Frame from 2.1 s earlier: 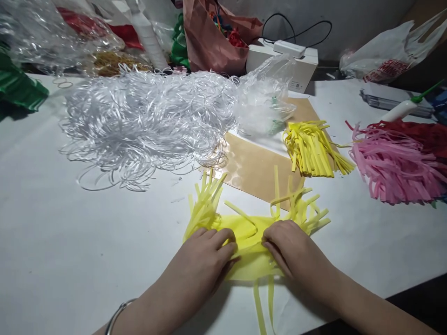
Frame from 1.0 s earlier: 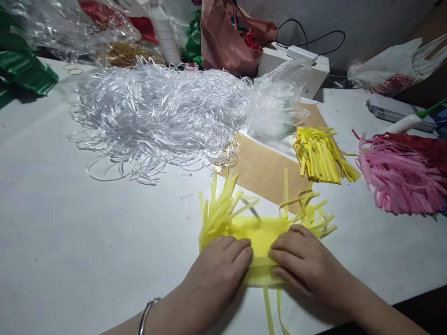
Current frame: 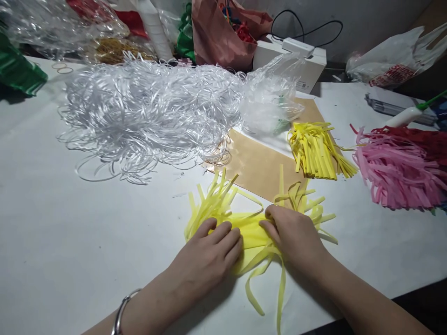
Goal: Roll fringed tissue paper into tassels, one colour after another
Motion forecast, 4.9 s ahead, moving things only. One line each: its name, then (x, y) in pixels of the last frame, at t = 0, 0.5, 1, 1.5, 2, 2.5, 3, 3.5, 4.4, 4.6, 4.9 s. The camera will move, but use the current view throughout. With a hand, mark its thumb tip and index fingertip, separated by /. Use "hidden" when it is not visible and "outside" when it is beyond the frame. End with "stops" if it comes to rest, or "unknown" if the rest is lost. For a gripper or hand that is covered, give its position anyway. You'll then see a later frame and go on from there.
yellow fringed tissue sheet: (251, 231) (249, 233) (247, 232) (254, 226) (250, 227) (253, 226) (248, 228) (253, 226) (246, 222) (246, 222) (250, 225)
left hand: (237, 245)/(238, 247) (235, 243)/(237, 247) (233, 242)/(235, 248) (234, 230)/(233, 242) (231, 225)/(228, 237) (238, 237)/(240, 245) (237, 232)/(237, 240) (230, 227)/(230, 234) (239, 227)/(238, 235) (238, 228)/(239, 236) (233, 228)/(239, 235)
right hand: (267, 219)/(270, 221) (267, 243)/(264, 251) (267, 241)/(259, 238) (278, 226)/(278, 236) (271, 223)/(266, 221) (268, 244)/(268, 252) (261, 234)/(265, 241) (278, 222)/(279, 230) (257, 226)/(260, 237) (255, 226)/(257, 237) (270, 227)/(269, 236)

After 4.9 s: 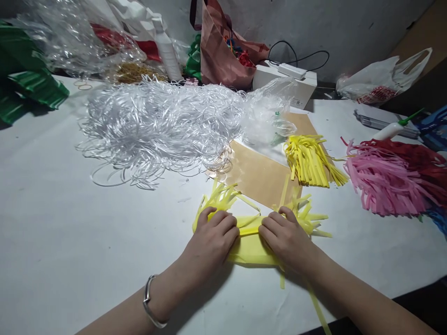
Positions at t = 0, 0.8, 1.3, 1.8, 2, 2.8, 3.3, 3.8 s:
yellow fringed tissue sheet: (249, 228) (247, 224) (246, 222) (275, 196) (277, 189) (281, 191) (331, 173) (359, 199)
yellow fringed tissue sheet: (250, 252) (250, 252) (250, 252) (250, 252) (250, 252) (260, 245) (247, 224) (266, 202)
left hand: (233, 231)/(238, 238) (235, 229)/(238, 237) (246, 251)/(243, 255) (245, 250)/(251, 244) (244, 249)/(251, 244) (226, 225)/(227, 236) (215, 218)/(218, 228) (220, 233)/(221, 201)
right hand: (267, 230)/(266, 240) (260, 230)/(258, 236) (258, 216)/(258, 226) (299, 179)/(293, 180) (300, 171)/(294, 171) (306, 179)/(294, 178) (369, 155)/(361, 154) (388, 212)/(369, 206)

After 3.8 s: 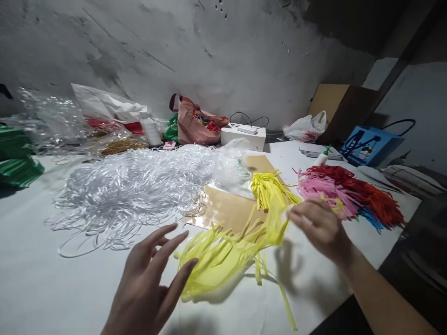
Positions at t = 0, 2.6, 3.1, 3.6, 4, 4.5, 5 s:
yellow fringed tissue sheet: (283, 214) hidden hidden hidden (284, 273) (282, 301) (286, 295)
left hand: (191, 261)/(190, 237) (237, 167)/(235, 163) (239, 172)/(236, 169) (243, 185)/(240, 187) (242, 269)/(243, 269) (231, 297)/(233, 295) (229, 297)/(233, 299)

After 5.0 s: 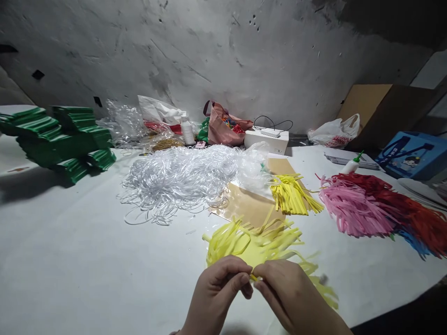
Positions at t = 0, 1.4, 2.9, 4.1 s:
yellow fringed tissue sheet: (300, 284) (295, 283) (73, 271) (109, 246)
yellow fringed tissue sheet: (253, 248) (253, 248) (241, 256) (243, 262)
left hand: (249, 273)/(252, 276) (249, 274)/(249, 272) (59, 227)/(57, 237) unknown
right hand: (260, 282)/(257, 293) (258, 281)/(253, 293) (263, 263)/(258, 258) (254, 281)/(248, 283)

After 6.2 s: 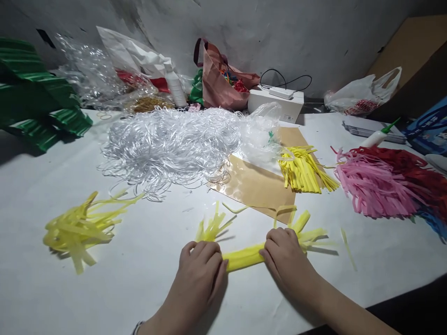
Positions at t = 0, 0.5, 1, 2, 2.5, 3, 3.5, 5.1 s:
left hand: (222, 259)/(224, 271) (222, 251)/(220, 262) (232, 266)/(233, 275) (222, 260)/(235, 266) (228, 264)/(232, 275) (224, 265)/(229, 271) (225, 263)/(230, 273) (275, 138)/(273, 135)
right hand: (264, 246)/(266, 257) (266, 239)/(262, 244) (251, 264)/(254, 273) (266, 256)/(258, 262) (246, 264)/(250, 272) (262, 257)/(260, 266) (263, 253)/(259, 263) unknown

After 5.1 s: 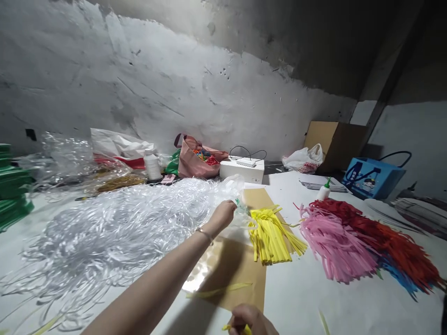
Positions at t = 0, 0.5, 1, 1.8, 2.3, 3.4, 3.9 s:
small clear plastic bag: (230, 200) (231, 208) (228, 233) (220, 235) stops
left hand: (241, 209)/(240, 206) (234, 223)/(232, 217) (226, 238)/(226, 238) outside outside outside outside

